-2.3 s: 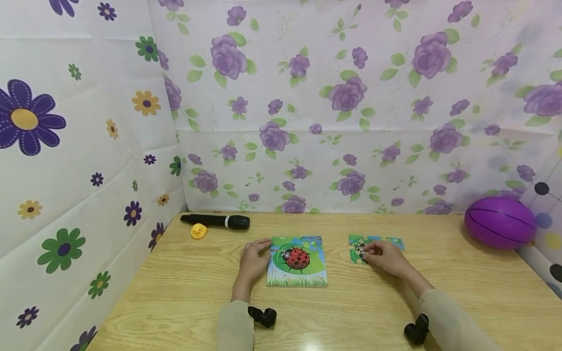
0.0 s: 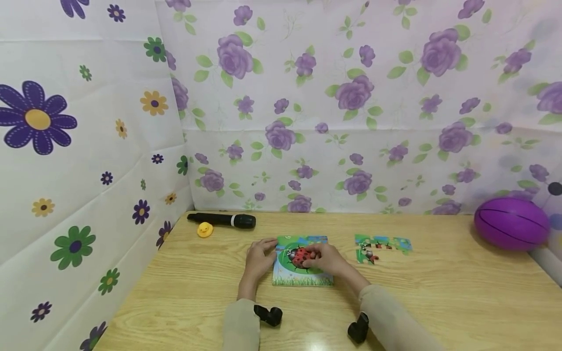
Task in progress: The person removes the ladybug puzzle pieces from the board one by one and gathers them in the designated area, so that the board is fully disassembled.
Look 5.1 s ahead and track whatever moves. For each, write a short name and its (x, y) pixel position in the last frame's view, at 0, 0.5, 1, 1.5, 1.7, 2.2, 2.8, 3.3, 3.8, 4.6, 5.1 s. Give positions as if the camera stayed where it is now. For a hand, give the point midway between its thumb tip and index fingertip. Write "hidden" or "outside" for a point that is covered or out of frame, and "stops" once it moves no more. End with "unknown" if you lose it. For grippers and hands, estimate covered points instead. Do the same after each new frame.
red black-spotted puzzle piece: (302, 258) (302, 258) (305, 256) (305, 256) (304, 254) (305, 254) (323, 250) (349, 251) (375, 252) (389, 257) (389, 258)
right hand: (300, 253) (299, 257) (300, 258) (301, 255) (303, 252) (303, 248) (321, 243) (347, 243) (373, 242) (386, 250) (386, 252)

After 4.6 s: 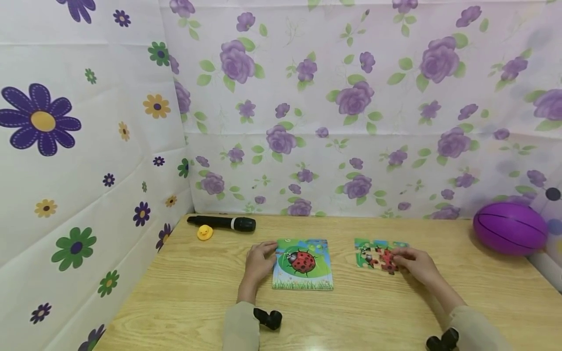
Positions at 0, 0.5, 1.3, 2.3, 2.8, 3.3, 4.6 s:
right hand: (386, 253) (386, 256) (384, 256) (360, 252) (325, 254) (314, 260) (315, 261)

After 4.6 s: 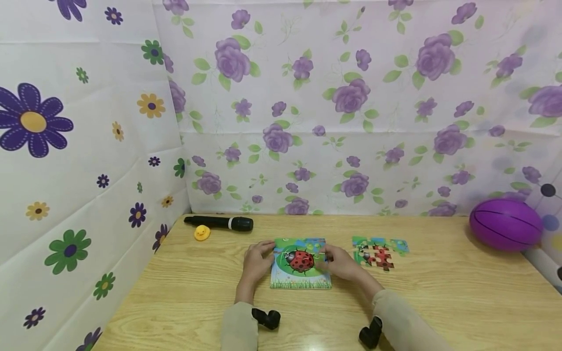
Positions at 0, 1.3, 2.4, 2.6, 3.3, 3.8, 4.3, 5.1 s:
green puzzle piece with red ladybug rear: (320, 260) (328, 250) (399, 252) (402, 256) stops
right hand: (313, 260) (329, 250) (397, 245) (401, 248) (399, 253) (400, 255) (399, 255) (396, 249)

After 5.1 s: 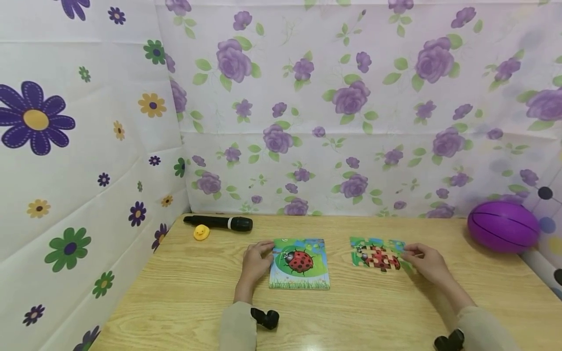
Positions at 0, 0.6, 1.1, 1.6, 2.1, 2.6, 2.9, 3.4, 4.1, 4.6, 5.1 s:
pale blue grassy corner puzzle piece: (279, 279) (279, 279) (279, 279) (279, 278) (280, 278) (283, 273) (289, 262) (324, 257) (359, 266) (364, 275) (364, 277)
right hand: (395, 250) (331, 251) (286, 263) (281, 274) (282, 271) (283, 263) (289, 253) (323, 248) (358, 257) (363, 265) (362, 268)

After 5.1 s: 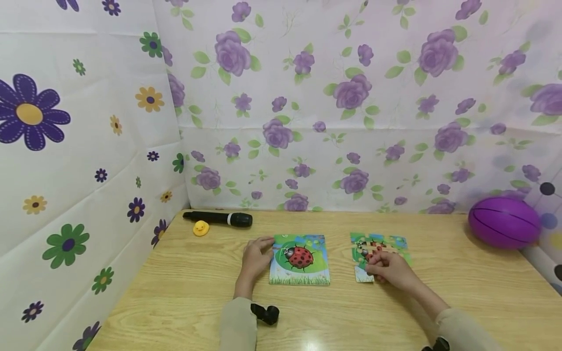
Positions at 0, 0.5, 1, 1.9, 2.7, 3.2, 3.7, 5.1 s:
grassy edge puzzle piece with ladybug legs: (299, 277) (299, 277) (299, 277) (299, 277) (299, 277) (298, 275) (300, 271) (361, 255)
right hand: (362, 265) (362, 264) (363, 266) (355, 259) (296, 264) (297, 269) (298, 267) (360, 246)

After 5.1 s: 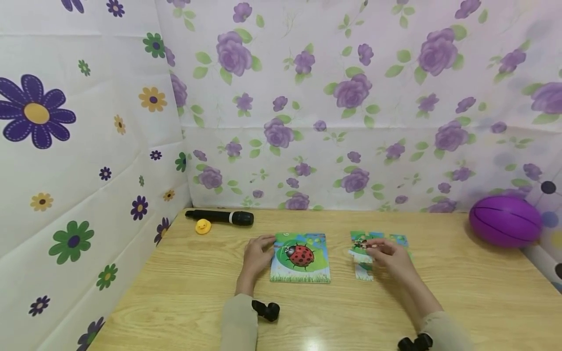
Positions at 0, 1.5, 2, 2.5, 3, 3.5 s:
grassy edge puzzle piece with ladybug legs: (362, 253) (385, 274) stops
right hand: (361, 245) (385, 267) (386, 267) (381, 259) (343, 259) (309, 263)

